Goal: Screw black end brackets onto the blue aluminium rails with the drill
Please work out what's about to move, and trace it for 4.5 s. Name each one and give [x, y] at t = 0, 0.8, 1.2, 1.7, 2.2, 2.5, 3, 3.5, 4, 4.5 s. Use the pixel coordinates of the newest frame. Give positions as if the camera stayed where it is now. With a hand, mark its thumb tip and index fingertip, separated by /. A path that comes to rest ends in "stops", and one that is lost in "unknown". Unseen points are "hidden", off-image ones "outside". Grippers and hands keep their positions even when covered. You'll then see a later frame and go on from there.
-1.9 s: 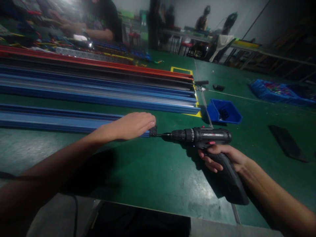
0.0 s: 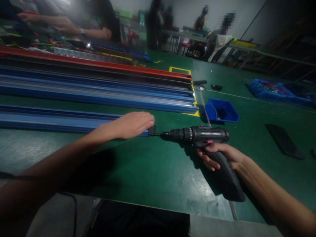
black cordless drill: [208, 139] [208, 139] [209, 139] [208, 139] [208, 139] [208, 139] [208, 139] [210, 136] [252, 115] [265, 112]
right hand: [206, 149]/[201, 154] [207, 149]/[200, 154] [207, 149]/[200, 154] [206, 149]/[199, 153] [206, 149]/[199, 154] [206, 149]/[200, 154] [206, 148]/[199, 153] [210, 146]/[202, 150] [252, 128]/[240, 120] [258, 119]/[248, 116]

